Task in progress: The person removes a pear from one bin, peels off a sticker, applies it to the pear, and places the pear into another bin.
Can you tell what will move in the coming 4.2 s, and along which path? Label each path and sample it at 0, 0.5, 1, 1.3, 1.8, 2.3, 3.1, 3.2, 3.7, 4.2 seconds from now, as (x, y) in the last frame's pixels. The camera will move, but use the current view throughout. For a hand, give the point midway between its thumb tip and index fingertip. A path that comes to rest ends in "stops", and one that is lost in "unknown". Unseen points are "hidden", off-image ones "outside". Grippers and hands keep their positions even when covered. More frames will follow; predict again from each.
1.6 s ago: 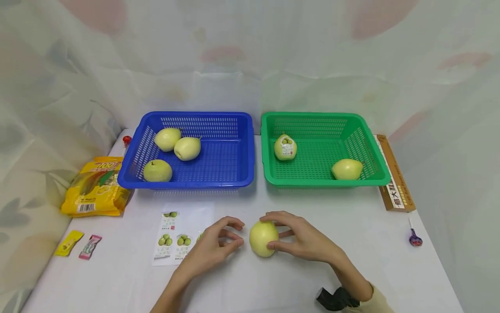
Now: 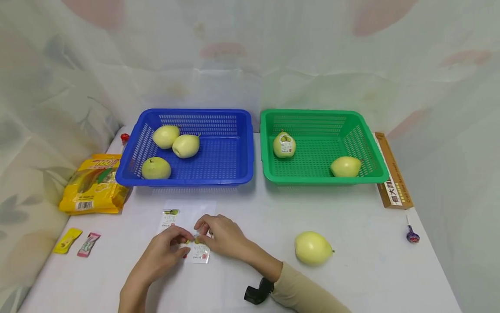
yellow pear: (313, 249) (313, 249) (306, 245) (300, 244) (286, 256) (285, 247) (280, 234) (276, 235) (271, 238) (270, 237)
pear label sticker: (201, 248) (243, 246) (294, 216) (291, 213) (288, 214) (285, 212) (288, 207) (281, 210) (285, 204) (272, 240)
left hand: (183, 246) (185, 246) (233, 250) (260, 270) (268, 256) (265, 250) (258, 241) (257, 239) stops
right hand: (191, 236) (238, 237) (297, 226) (289, 224) (287, 226) (279, 231) (282, 223) (277, 225) (284, 212) (270, 239)

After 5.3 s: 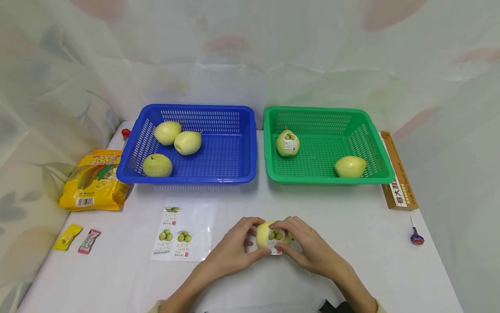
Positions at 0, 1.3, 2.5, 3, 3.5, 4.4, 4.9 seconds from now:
yellow pear: (273, 237) (265, 237) (266, 238) (264, 238) (268, 237) (320, 145) (314, 142)
pear label sticker: (275, 241) (269, 239) (267, 238) (262, 236) (269, 236) (319, 141) (312, 139)
left hand: (263, 238) (262, 235) (262, 239) (256, 233) (251, 231) (250, 236) (250, 236)
right hand: (268, 239) (264, 231) (265, 232) (258, 240) (258, 240) (311, 140) (304, 139)

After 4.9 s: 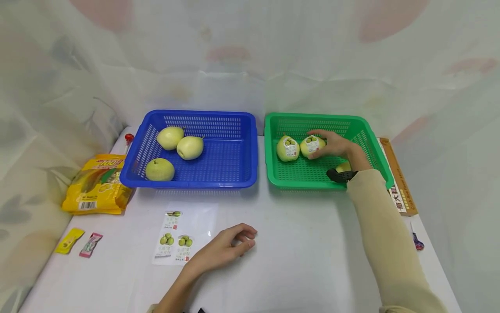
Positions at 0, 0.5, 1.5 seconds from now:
left hand: (250, 240) (251, 240) (212, 204)
right hand: (305, 144) (308, 145) (255, 126)

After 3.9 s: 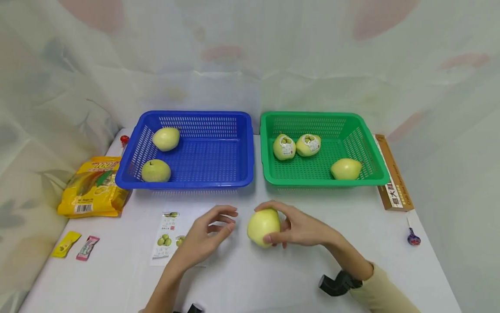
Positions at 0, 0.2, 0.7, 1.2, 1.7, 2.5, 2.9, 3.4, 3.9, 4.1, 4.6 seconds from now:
yellow pear: (264, 228) (262, 237) (267, 240) (257, 233) (257, 233) (247, 221) (257, 228) stops
pear label sticker: (180, 243) (180, 243) (180, 243) (182, 248) (179, 254) (250, 226) (260, 230) (259, 235) (261, 233) (261, 236) (258, 231)
left hand: (230, 219) (247, 235) (243, 245) (161, 240) (162, 247) (235, 221) (247, 228) (250, 227) (256, 233) (256, 233) (252, 231)
right hand: (253, 226) (260, 233) (265, 230) (178, 245) (175, 246) (245, 218) (252, 225) (250, 228) (253, 215) (251, 221) (253, 231)

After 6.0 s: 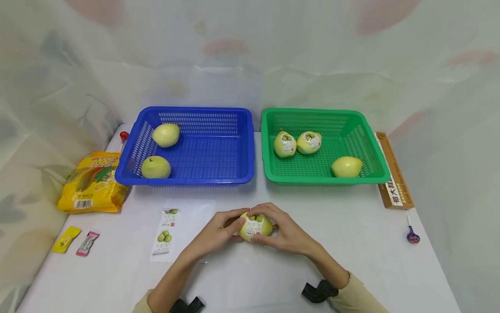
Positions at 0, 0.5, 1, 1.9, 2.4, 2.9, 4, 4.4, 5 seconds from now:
yellow pear: (255, 227) (289, 191) (337, 139) stops
yellow pear with sticker: (346, 167) (346, 167) (346, 167) (346, 167) (343, 169) (338, 169) stops
pear label sticker: (254, 225) (293, 190) (337, 136) (335, 131) stops
left hand: (243, 216) (240, 214) (245, 226) stops
right hand: (243, 229) (282, 191) (328, 136) (334, 148) (326, 165) (325, 165) (331, 161) (332, 160) (314, 150)

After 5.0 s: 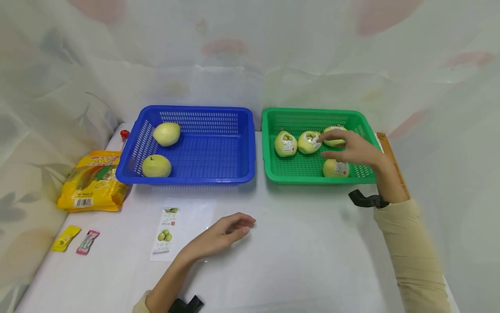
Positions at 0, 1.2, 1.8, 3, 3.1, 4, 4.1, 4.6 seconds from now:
yellow-green pear: (157, 167) (157, 167) (157, 168) (196, 159) (215, 172) (272, 230) stops
left hand: (246, 226) (150, 189) (150, 189) (153, 190) (154, 190) (251, 234) (250, 234) (229, 226)
right hand: (314, 150) (147, 159) (140, 167) (182, 159) (202, 173) (266, 228) (266, 229) (260, 230)

